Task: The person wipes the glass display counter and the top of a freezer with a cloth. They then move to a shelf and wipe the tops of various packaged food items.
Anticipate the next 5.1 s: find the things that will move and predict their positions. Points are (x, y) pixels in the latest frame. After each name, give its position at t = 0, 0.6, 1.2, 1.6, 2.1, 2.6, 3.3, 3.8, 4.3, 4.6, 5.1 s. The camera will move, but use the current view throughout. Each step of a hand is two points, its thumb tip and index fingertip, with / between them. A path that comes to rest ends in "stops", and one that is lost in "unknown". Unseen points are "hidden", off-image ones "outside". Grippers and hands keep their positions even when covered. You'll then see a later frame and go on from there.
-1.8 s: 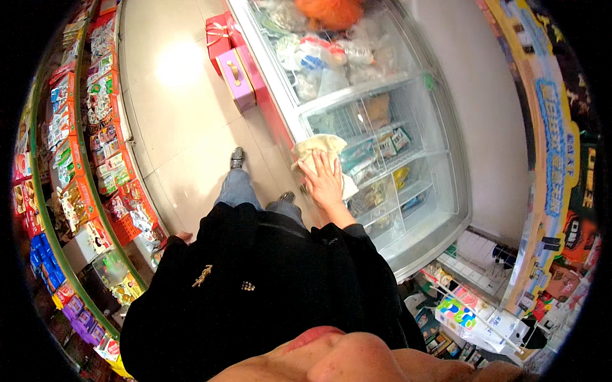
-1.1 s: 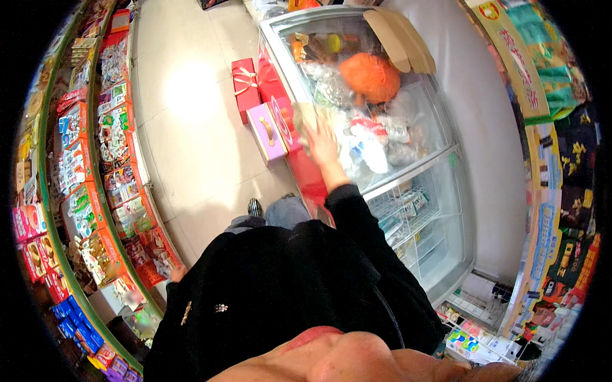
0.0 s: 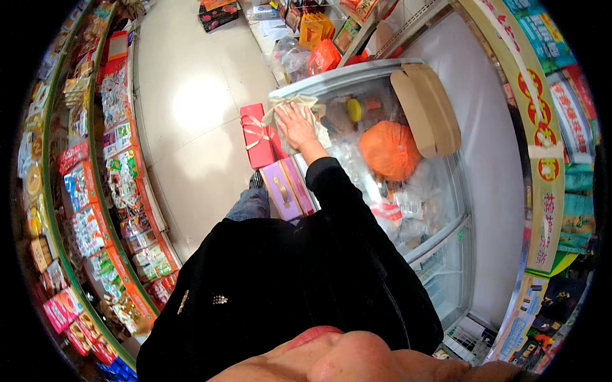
beige cleaning cloth: (296, 117) (359, 126) (331, 152) (394, 237) (373, 173) (433, 212) (386, 152) (341, 105) (448, 207) (458, 182) (428, 114)
flat brown cardboard piece: (427, 108) (427, 108) (427, 108) (427, 108) (427, 108) (419, 108) (286, 108) (254, 105) (230, 104) (221, 114) (213, 122)
left hand: (205, 266)/(204, 269) (183, 158)/(185, 159) (198, 192)/(196, 193) (248, 111)/(249, 116) (405, 90)/(394, 98) (419, 91)/(418, 94) (244, 112)/(244, 105) (214, 111)/(217, 106) (194, 115)/(193, 111) (187, 124)/(180, 123) (182, 133)/(179, 132)
right hand: (280, 124)/(276, 108) (357, 127)/(369, 117) (329, 167)/(334, 152) (388, 233)/(400, 239) (364, 182)/(376, 171) (430, 218)/(441, 218) (438, 145)/(447, 149) (329, 114)/(336, 98) (451, 209)/(457, 217) (456, 169)/(462, 182) (427, 97)/(433, 103)

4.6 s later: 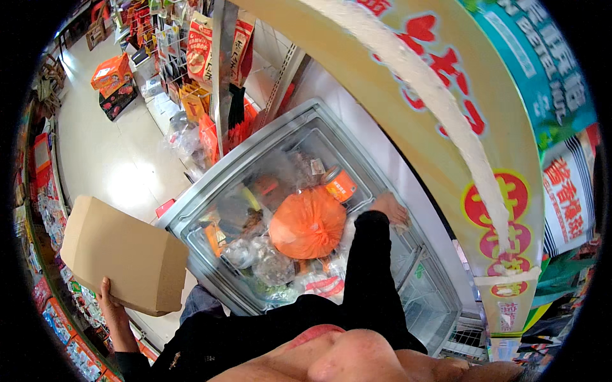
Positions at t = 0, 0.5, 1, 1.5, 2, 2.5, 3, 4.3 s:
beige cleaning cloth: (397, 212) (341, 155) (292, 118) (199, 188) (179, 204) (290, 117) (284, 142) (168, 235)
flat brown cardboard piece: (124, 256) (124, 261) (122, 271) (115, 270) (114, 263) (132, 255) (136, 243) (100, 287)
left hand: (102, 281)/(98, 274) (104, 285)/(102, 278) (105, 295)/(102, 288) (97, 297)/(99, 289) (96, 290)/(100, 281) (105, 280)/(110, 271) (106, 269)/(113, 258) (88, 316)/(90, 305)
right hand: (390, 200)/(401, 210) (334, 136)/(343, 139) (288, 120)/(301, 112) (197, 208)/(200, 192) (173, 226)/(168, 210) (287, 116)/(292, 105) (283, 151)/(296, 138) (175, 262)/(169, 244)

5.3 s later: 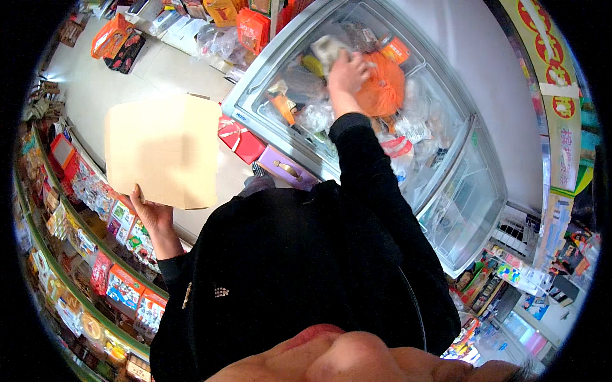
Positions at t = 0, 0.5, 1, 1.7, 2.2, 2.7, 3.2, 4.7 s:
beige cleaning cloth: (330, 52) (279, 99) (278, 71) (294, 57) (259, 97) (294, 74) (256, 90) (348, 45)
flat brown cardboard piece: (163, 151) (171, 140) (170, 139) (160, 149) (164, 153) (169, 156) (165, 151) (219, 109)
left hand: (134, 186)/(144, 170) (141, 171)/(154, 157) (144, 173)/(155, 156) (142, 187)/(149, 170) (146, 189)/(153, 175) (151, 195)/(156, 184) (148, 190)/(154, 179) (180, 143)/(190, 132)
right hand: (333, 61)/(338, 53) (260, 118)/(262, 100) (284, 65)/(281, 60) (300, 51)/(296, 44) (262, 93)/(258, 89) (292, 70)/(287, 59) (255, 104)/(249, 89) (341, 46)/(344, 32)

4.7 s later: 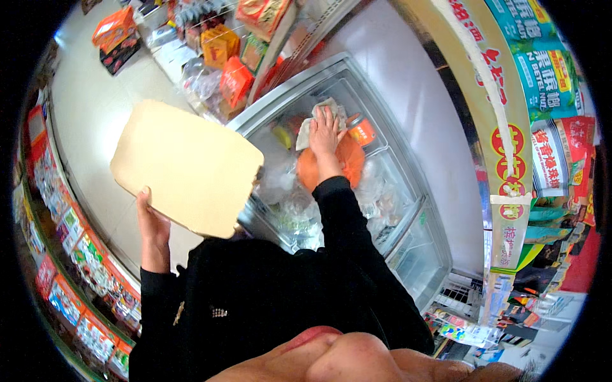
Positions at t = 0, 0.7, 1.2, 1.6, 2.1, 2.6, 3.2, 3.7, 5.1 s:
beige cleaning cloth: (319, 122) (368, 197) (390, 236) (344, 280) (413, 206) (396, 227) (339, 284) (289, 231) (343, 266)
flat brown cardboard piece: (186, 168) (332, 147) (369, 125) stops
left hand: (144, 188)/(154, 177) (288, 130)/(292, 130) (349, 106)/(347, 109) (340, 116)/(331, 113) (164, 186)/(149, 179) (180, 209)/(165, 197) (200, 207)/(194, 190) (268, 246)/(279, 233) (339, 274)/(345, 264)

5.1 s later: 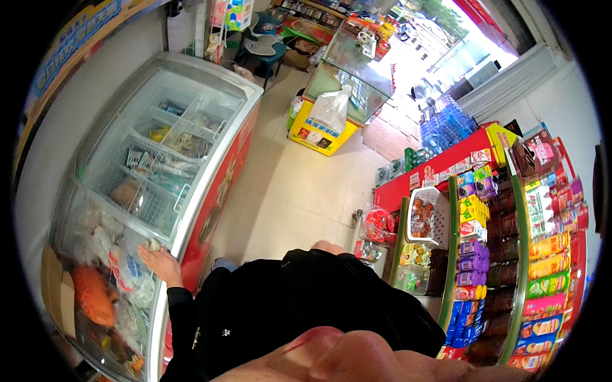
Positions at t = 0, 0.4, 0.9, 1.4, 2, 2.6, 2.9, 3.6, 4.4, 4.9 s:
beige cleaning cloth: (151, 247) (109, 214) (129, 228) (121, 219) (88, 183) (153, 242) (123, 219) (101, 200) (113, 206) (88, 185)
left hand: (161, 246)/(150, 244) (117, 219)/(107, 213) (135, 232)/(125, 219) (133, 213)/(114, 212) (97, 181)/(83, 184) (162, 240)/(144, 233) (136, 214)/(115, 213) (111, 199)/(98, 192) (124, 208)/(111, 197) (94, 185)/(85, 181)
right hand: (313, 250)/(317, 251) (304, 245)/(308, 246) (277, 233)/(281, 233) (282, 235)/(287, 235) (287, 237)/(292, 237) (269, 212)/(272, 211) (276, 221)/(279, 219) (279, 230)/(283, 227) (279, 231)/(283, 227) (281, 239)/(285, 233)

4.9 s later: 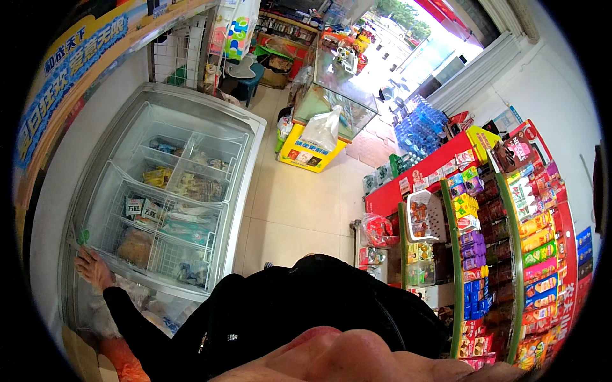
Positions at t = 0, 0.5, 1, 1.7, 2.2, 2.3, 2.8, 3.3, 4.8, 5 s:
beige cleaning cloth: (86, 254) (166, 294) (193, 302) (78, 241) (206, 271) (205, 262) (223, 206) (221, 218) (312, 87) (329, 81)
left hand: (94, 254)/(81, 250) (188, 298)/(170, 283) (180, 301)/(175, 293) (99, 227)/(83, 222) (229, 286)/(224, 266) (231, 277)/(226, 258) (240, 221)/(242, 203) (235, 239)/(236, 218) (314, 83)/(309, 80) (325, 83)/(323, 72)
right hand: (304, 266)/(304, 260) (290, 257)/(290, 257) (299, 254)/(299, 256) (310, 263)/(309, 265) (300, 266)/(299, 266) (303, 266)/(303, 266) (310, 283)/(309, 282) (308, 274)/(307, 275) (333, 186)/(332, 191) (335, 175)/(334, 179)

